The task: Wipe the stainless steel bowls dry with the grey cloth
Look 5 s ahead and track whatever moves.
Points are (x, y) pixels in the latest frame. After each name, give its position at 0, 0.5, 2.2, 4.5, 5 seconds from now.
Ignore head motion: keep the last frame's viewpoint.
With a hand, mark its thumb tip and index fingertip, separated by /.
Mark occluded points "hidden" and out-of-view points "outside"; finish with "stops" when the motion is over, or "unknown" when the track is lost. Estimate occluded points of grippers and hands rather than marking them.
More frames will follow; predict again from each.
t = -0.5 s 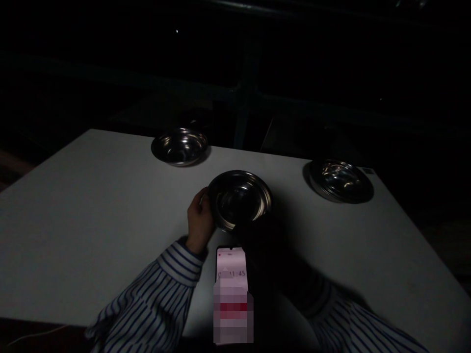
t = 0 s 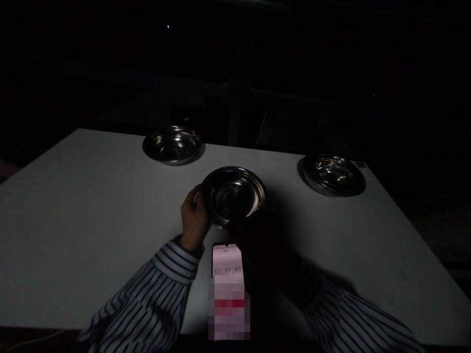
right hand: (233, 230)/(226, 221) (231, 230)/(223, 220) (235, 241)/(233, 226) (219, 230)/(212, 221) (228, 234)/(225, 221)

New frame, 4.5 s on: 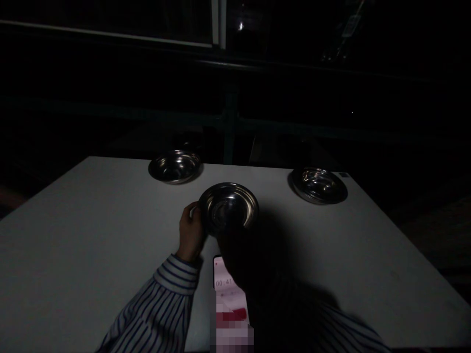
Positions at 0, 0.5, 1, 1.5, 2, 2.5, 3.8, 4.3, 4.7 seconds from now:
grey cloth: hidden hidden hidden hidden hidden hidden (262, 209) (258, 200) (245, 189)
right hand: (220, 241)/(213, 233) (228, 245)/(226, 233) unknown

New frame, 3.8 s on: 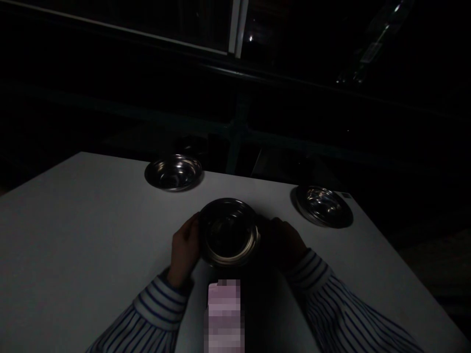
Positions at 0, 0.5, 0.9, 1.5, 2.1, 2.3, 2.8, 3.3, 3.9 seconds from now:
grey cloth: (265, 228) (261, 218) (248, 205) (235, 198) (244, 200) (231, 197) (212, 198) (207, 202) (252, 204)
right hand: (258, 237)/(253, 225) (257, 230)/(252, 219) (247, 216)/(240, 207) (235, 206)/(230, 203) (244, 208)/(237, 206) (234, 204)/(226, 203) (213, 208)/(207, 207) (208, 212)/(202, 211) (251, 212)/(243, 211)

